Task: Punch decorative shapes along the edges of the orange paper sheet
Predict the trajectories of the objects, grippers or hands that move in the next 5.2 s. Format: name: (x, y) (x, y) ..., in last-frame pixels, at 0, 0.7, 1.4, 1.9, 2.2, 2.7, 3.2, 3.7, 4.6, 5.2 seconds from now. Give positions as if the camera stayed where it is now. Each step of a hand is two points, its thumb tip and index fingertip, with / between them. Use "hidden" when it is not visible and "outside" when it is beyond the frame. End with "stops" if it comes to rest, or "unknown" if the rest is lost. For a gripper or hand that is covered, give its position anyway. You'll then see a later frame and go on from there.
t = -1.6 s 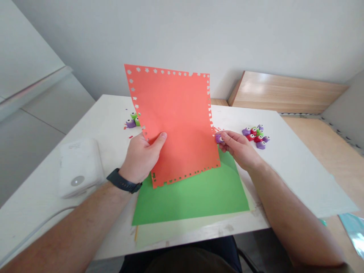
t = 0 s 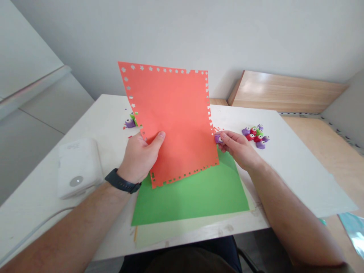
right hand: (221, 135)/(216, 139) (221, 134)/(216, 140) (221, 135)/(216, 139) (222, 135)/(216, 139) (221, 135)/(216, 138) (221, 135)/(216, 139) (221, 135)/(216, 138) (221, 136)/(216, 139) (221, 135)/(215, 137) (215, 141)/(214, 136)

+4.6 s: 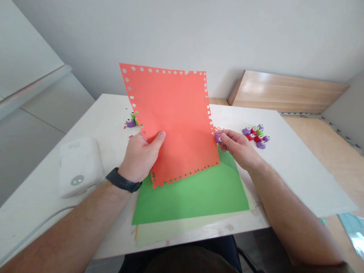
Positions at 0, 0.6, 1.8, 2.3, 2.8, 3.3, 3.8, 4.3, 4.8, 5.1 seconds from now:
orange paper sheet: (173, 124) (173, 122) (178, 126) (178, 126) (179, 127) (179, 127) (179, 127) (179, 128) (176, 125) (174, 123)
right hand: (221, 135)/(216, 137) (216, 141)/(214, 136) (212, 149)/(212, 144) (213, 148)/(212, 144) (213, 148)/(212, 144) (214, 147)/(213, 143) stops

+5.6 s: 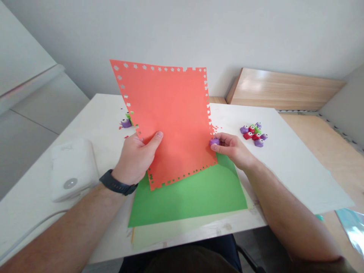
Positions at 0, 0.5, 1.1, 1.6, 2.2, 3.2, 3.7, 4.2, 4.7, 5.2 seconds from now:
purple craft punch: (214, 142) (214, 142) (214, 143) (215, 143) (215, 141) (218, 138) (218, 139) (224, 133) (228, 129) (226, 128)
right hand: (210, 147)/(210, 142) (210, 148)/(210, 144) (209, 149)/(209, 143) (209, 148)/(210, 143) (208, 146)/(210, 141) (215, 142)/(214, 137) (214, 142)/(213, 138) (218, 135)/(219, 131) (223, 132)/(225, 123) (223, 131)/(226, 124)

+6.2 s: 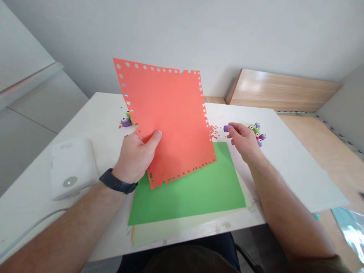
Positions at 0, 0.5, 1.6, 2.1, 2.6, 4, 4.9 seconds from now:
orange paper sheet: (169, 124) (169, 124) (170, 125) (171, 126) hidden (183, 157) (184, 149)
purple craft punch: (227, 129) (227, 131) (231, 129) (241, 141) (243, 144) stops
green craft punch: hidden hidden hidden hidden (135, 120) (130, 119) (220, 134)
right hand: (229, 126)/(226, 125) (230, 123)/(226, 132) (236, 119)/(229, 131) (241, 136)/(244, 142) (239, 128)/(243, 130) (129, 119)/(129, 115) (227, 134)/(223, 133)

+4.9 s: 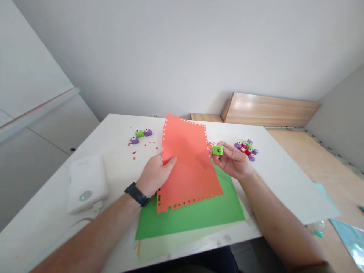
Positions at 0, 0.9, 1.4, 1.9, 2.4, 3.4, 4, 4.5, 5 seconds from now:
orange paper sheet: (187, 163) (182, 154) (179, 149) (177, 147) (178, 148) (184, 155) (182, 153) (181, 151) (178, 149)
left hand: (179, 156)/(178, 154) (175, 151)/(173, 148) (171, 149)/(169, 143) (170, 148)/(167, 139) (172, 148)/(170, 142) (181, 154)/(180, 152) unknown
right hand: (223, 150)/(220, 149) (220, 150)/(221, 145) (216, 152)/(213, 147) (214, 154)/(211, 151) (215, 148)/(215, 146) (206, 152)/(207, 148) (211, 146)/(212, 144) (216, 143)/(217, 141) (217, 143)/(219, 143)

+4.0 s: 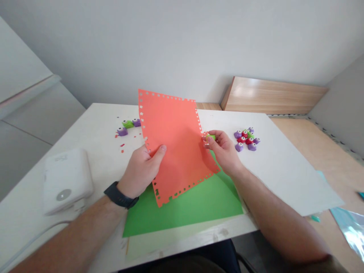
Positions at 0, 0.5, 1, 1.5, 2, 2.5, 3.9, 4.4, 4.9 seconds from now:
orange paper sheet: (174, 145) (173, 143) (169, 141) (169, 140) (169, 140) (169, 141) (169, 141) (168, 141) hidden
green craft punch: (211, 138) (216, 136) (221, 136) (220, 136) (219, 136) (226, 135) (209, 138) (211, 134) (212, 140)
right hand: (207, 137)/(209, 134) (212, 133)/(214, 131) (214, 133)/(217, 133) (213, 134)/(215, 134) (215, 132)/(217, 132) (221, 132)/(223, 132) (208, 133)/(209, 134) (205, 130)/(208, 129) (209, 141)/(211, 136)

